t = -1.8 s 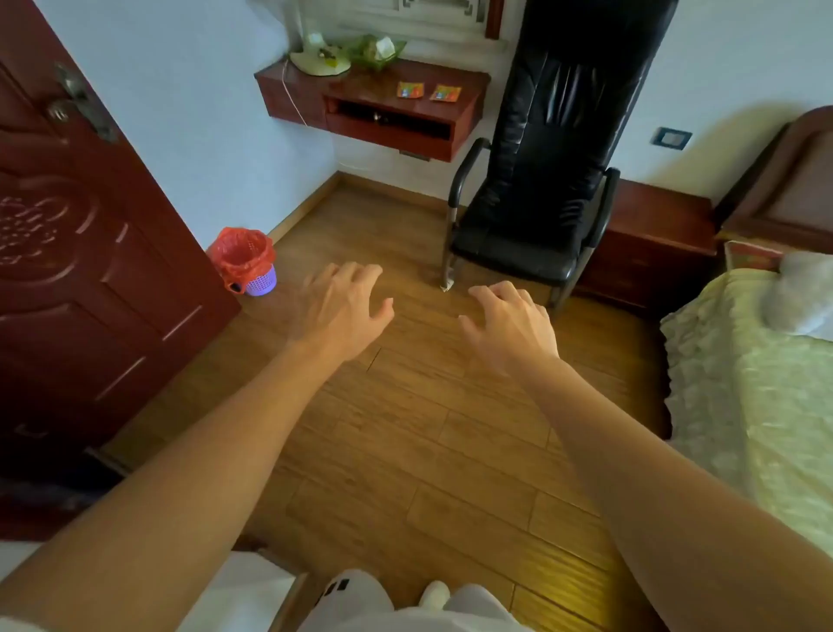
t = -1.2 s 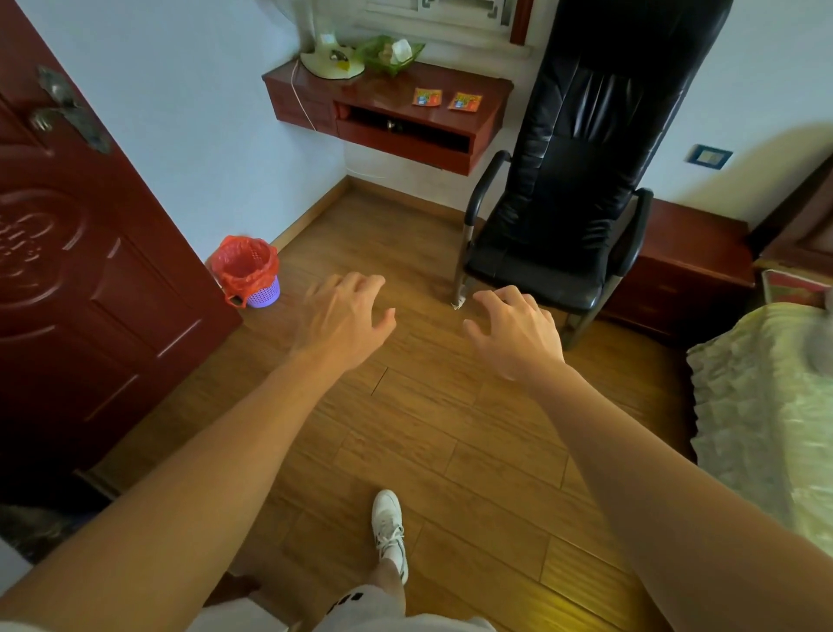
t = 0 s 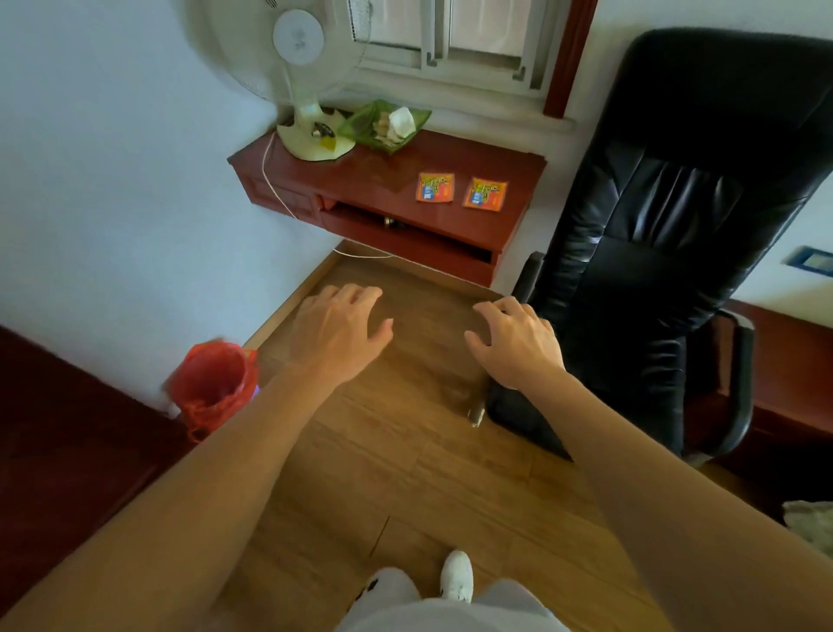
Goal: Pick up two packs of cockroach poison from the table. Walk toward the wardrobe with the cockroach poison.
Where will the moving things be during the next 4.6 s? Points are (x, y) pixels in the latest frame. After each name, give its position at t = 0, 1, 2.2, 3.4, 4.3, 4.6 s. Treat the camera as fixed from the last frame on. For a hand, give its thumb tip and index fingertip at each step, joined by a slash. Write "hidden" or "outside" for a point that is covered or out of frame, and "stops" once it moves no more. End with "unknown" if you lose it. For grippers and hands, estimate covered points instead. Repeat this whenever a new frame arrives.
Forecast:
orange cockroach poison pack: (435, 188) (435, 188) (435, 188) (440, 174) (504, 178) (495, 218)
orange cockroach poison pack: (485, 194) (485, 194) (485, 194) (482, 188) (525, 200) (489, 252)
left hand: (391, 322)/(376, 295) (366, 158)/(362, 150) (439, 149)/(430, 152) (442, 173)/(438, 175) (510, 175)/(512, 177) (501, 216)/(505, 219)
right hand: (466, 331)/(476, 305) (410, 184)/(422, 176) (476, 168)/(484, 166) (482, 187)/(488, 191) (535, 197)/(536, 204) (499, 251)/(500, 259)

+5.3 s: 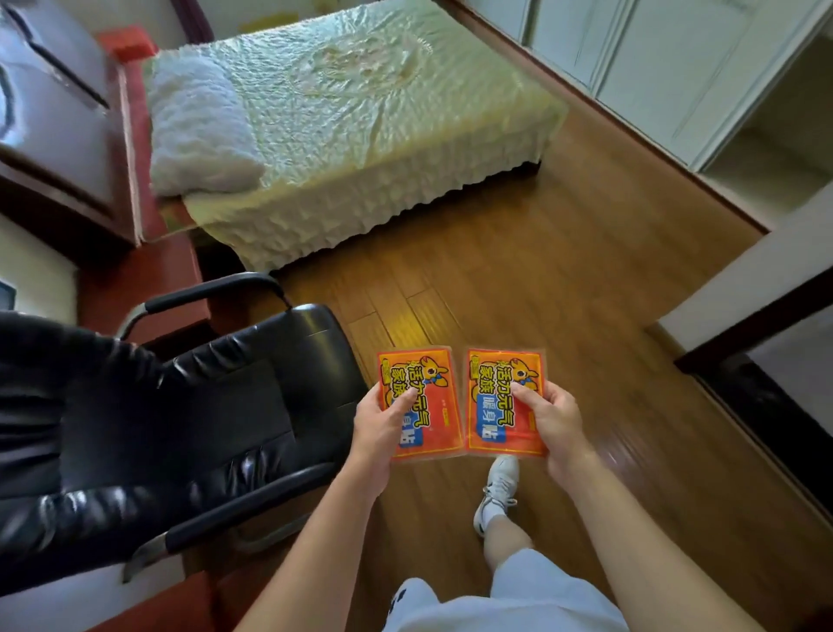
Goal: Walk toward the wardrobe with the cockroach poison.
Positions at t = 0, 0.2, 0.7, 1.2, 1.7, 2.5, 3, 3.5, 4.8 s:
orange cockroach poison pack: (420, 401) (464, 341) (519, 250) (528, 163) (549, 94) (685, 38) (727, 23) outside outside
orange cockroach poison pack: (506, 401) (541, 343) (588, 245) (586, 173) (602, 111) (738, 45) (774, 40) (822, 1) outside
left hand: (414, 388)/(411, 385) (460, 326)/(457, 325) (519, 237)/(513, 239) (527, 150)/(524, 153) (551, 80)/(548, 84) (693, 23)/(686, 32) (733, 13)/(730, 17) outside outside
right hand: (510, 389)/(509, 386) (549, 329)/(547, 328) (597, 228)/(595, 228) (594, 157)/(592, 157) (613, 94)/(612, 96) (754, 28)/(752, 28) (788, 27)/(787, 29) outside outside

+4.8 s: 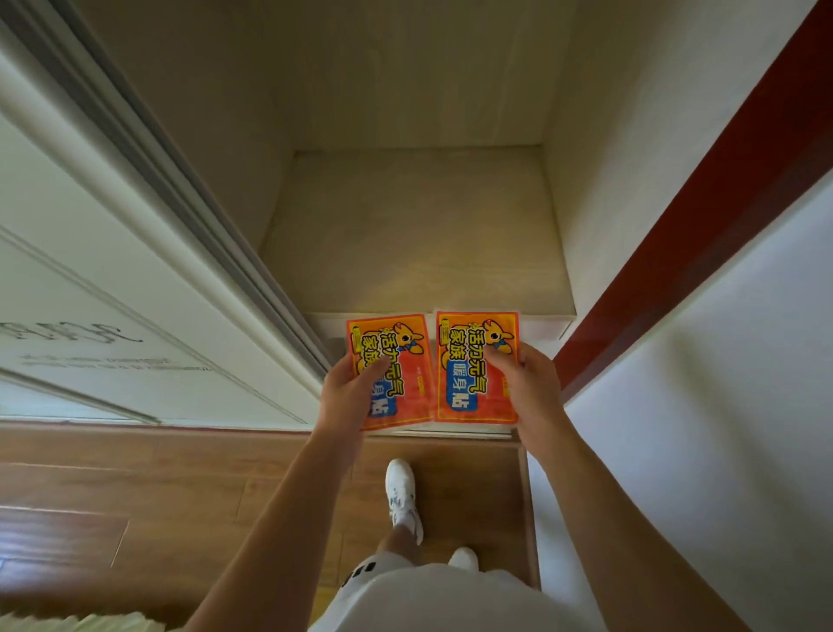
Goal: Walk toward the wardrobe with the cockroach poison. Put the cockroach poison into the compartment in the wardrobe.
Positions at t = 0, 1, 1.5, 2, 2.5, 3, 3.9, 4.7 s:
orange cockroach poison pack: (391, 370) (400, 231) (411, 218) (440, 220) (446, 233) (444, 238) (442, 241) hidden
orange cockroach poison pack: (476, 367) (474, 232) (483, 218) (502, 227) (512, 240) (519, 236) (450, 228) (447, 242)
left hand: (389, 363)/(391, 355) (396, 224)/(399, 219) (407, 216)/(410, 211) (435, 220)/(434, 219) (439, 230)/(428, 237) (439, 238)/(413, 235) (400, 320)/(398, 296) (403, 310)/(399, 272)
right hand: (483, 348)/(479, 345) (482, 218)/(481, 217) (488, 206)/(488, 204) (511, 215)/(510, 212) (519, 227)/(520, 225) (528, 224)/(528, 221) (451, 221)/(454, 224) (448, 234)/(471, 237)

